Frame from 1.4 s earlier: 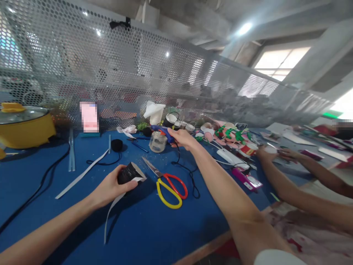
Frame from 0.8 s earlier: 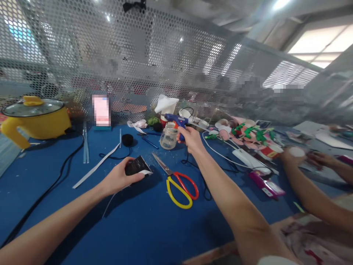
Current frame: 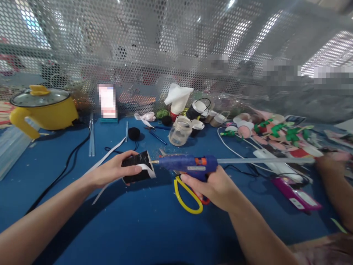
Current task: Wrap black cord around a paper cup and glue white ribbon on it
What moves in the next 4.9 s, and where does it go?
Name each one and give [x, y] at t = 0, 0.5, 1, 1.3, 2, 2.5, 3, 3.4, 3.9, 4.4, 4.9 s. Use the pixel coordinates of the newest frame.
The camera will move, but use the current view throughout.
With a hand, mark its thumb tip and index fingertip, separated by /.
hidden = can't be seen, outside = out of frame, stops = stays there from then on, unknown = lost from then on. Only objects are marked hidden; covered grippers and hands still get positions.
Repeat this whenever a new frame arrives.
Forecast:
white ribbon strip: [142, 167] [142, 166] [146, 171] [148, 176] [142, 166] [143, 167] [146, 177] [147, 177] [149, 181] [149, 176] [148, 171]
blue hot glue gun: [191, 165] [191, 166] [190, 165] [190, 165] [192, 167] [193, 167] [191, 164] [191, 164] [191, 162] [189, 154] [197, 134]
left hand: [144, 167]/[144, 162] [144, 165]/[144, 162] [145, 171]/[144, 162] [147, 176]/[145, 162] [144, 166]/[145, 162] [144, 167]/[145, 163] [146, 177]/[146, 166] [146, 177]/[145, 162] [146, 181]/[145, 161] [145, 177]/[143, 155] [145, 172]/[140, 151]
right hand: [180, 176]/[189, 184] [181, 177]/[185, 183] [181, 176]/[184, 183] [181, 175]/[189, 184] [181, 178]/[189, 187] [181, 177]/[190, 186] [182, 174]/[195, 187] [181, 175]/[193, 187] [182, 173]/[197, 187] [181, 169]/[194, 182] [190, 141]/[193, 147]

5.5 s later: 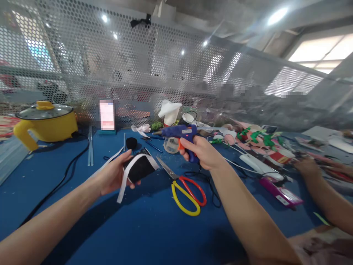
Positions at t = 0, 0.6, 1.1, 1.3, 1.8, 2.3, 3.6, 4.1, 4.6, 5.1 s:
black cord-wrapped paper cup: [140, 166] [151, 174] [149, 171] [149, 172] [149, 172] [150, 175] [151, 171] [151, 173] [154, 175] [150, 176]
white ribbon strip: [130, 163] [138, 170] [138, 167] [139, 168] [138, 168] [144, 173] [150, 189] [143, 183] [154, 159] [148, 161]
left hand: [135, 150]/[145, 163] [142, 164]/[155, 173] [141, 161]/[153, 167] [142, 161]/[153, 166] [143, 161]/[154, 166] [144, 165]/[155, 169] [153, 180]/[151, 167] [154, 184]/[151, 168] [153, 172]/[152, 168] [159, 178]/[151, 169]
right hand: [179, 139]/[180, 147] [182, 144]/[185, 149] [181, 128]/[183, 135] [183, 127]/[185, 137] [184, 130]/[187, 133] [160, 168]/[163, 170] [159, 173]/[163, 174] [157, 171]/[165, 176] [162, 154]/[166, 174] [156, 159]/[165, 174]

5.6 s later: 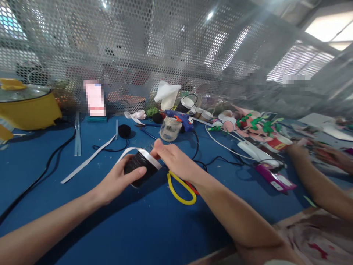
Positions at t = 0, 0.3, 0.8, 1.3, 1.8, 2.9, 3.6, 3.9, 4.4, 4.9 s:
white ribbon strip: [142, 151] [140, 151] [138, 152] [140, 153] [140, 152] [139, 154] [139, 158] stops
left hand: [147, 166]/[142, 158] [146, 165]/[146, 163] [146, 168]/[146, 165] [145, 165]/[147, 169] [143, 164]/[146, 168] [145, 169]/[144, 158] [150, 177]/[145, 160] [150, 177]/[142, 158] [150, 177]/[142, 162] [151, 178]/[143, 164]
right hand: [150, 144]/[158, 165] [143, 153]/[152, 163] [143, 153]/[153, 163] [145, 152]/[154, 162] [143, 155]/[152, 164] [144, 161]/[152, 168] [138, 168]/[149, 170] [142, 161]/[149, 170] stops

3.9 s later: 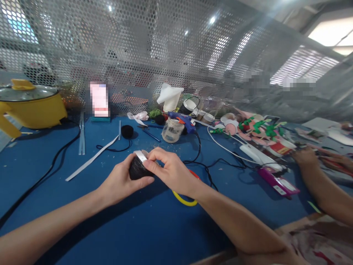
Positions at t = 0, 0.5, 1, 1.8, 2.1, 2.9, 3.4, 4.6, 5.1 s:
black cord-wrapped paper cup: [140, 166] [141, 167] [142, 169] [141, 171] [141, 173] [137, 162] [133, 156] [136, 160] [135, 161]
white ribbon strip: [141, 156] [142, 156] [144, 156] [142, 157] [145, 160] [137, 161] [140, 167] [139, 176] [137, 176]
blue hot glue gun: [184, 120] [184, 120] [184, 120] [184, 120] [184, 120] [184, 120] [184, 120] [181, 121] [187, 108]
left hand: [153, 176]/[145, 158] [153, 176]/[145, 161] [154, 177]/[146, 164] [153, 173]/[148, 166] [150, 173]/[148, 165] [143, 171]/[139, 148] [143, 157]/[135, 147] [146, 167]/[137, 153] [146, 169]/[137, 155]
right hand: [146, 160]/[152, 169] [145, 158]/[153, 168] [144, 160]/[154, 169] [146, 158]/[154, 169] [150, 152]/[154, 169] [149, 162]/[139, 165] [147, 159]/[153, 161] [180, 118]/[188, 126] [184, 119]/[185, 121]

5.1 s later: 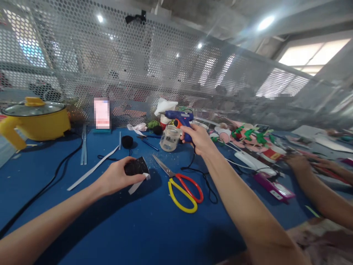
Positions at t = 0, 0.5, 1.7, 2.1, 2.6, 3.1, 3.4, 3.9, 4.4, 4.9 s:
blue hot glue gun: [181, 119] [179, 158] [182, 164] [181, 163] [181, 162] [182, 165] [182, 165] [183, 164] [183, 162] [183, 165]
right hand: [180, 128]/[181, 130] [173, 171]/[175, 175] [174, 174]/[186, 183] [174, 173]/[187, 181] [174, 172]/[189, 182] [174, 175]/[188, 185] [175, 176]/[189, 185] stops

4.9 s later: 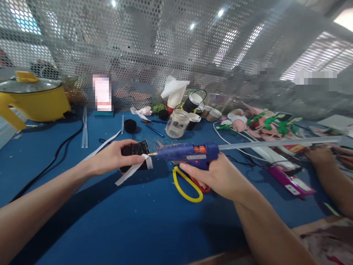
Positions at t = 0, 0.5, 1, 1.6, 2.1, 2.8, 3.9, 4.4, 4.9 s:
black cord-wrapped paper cup: [136, 156] [139, 156] [139, 155] [137, 156] [139, 157] [141, 162] [151, 164] [151, 164] [153, 167]
white ribbon strip: [135, 168] [145, 169] [138, 174] [135, 160] [144, 135] [153, 161] [160, 158] [161, 158] [162, 161]
blue hot glue gun: [191, 153] [192, 149] [193, 145] [184, 150] [185, 146] [185, 144] [178, 146] stops
left hand: [146, 157]/[143, 150] [150, 166]/[145, 146] [150, 164]/[145, 147] [137, 138]/[144, 151] [139, 142]/[146, 147] [142, 148]/[147, 149] [159, 171]/[151, 157] [158, 174]/[152, 155] [158, 178]/[154, 157]
right hand: [180, 164]/[198, 177] [181, 161]/[199, 174] [182, 157]/[190, 169] [176, 163]/[178, 172] [177, 158]/[176, 169] [177, 155]/[177, 165] [163, 160]/[166, 160] [163, 162]/[162, 152] [163, 160]/[163, 156]

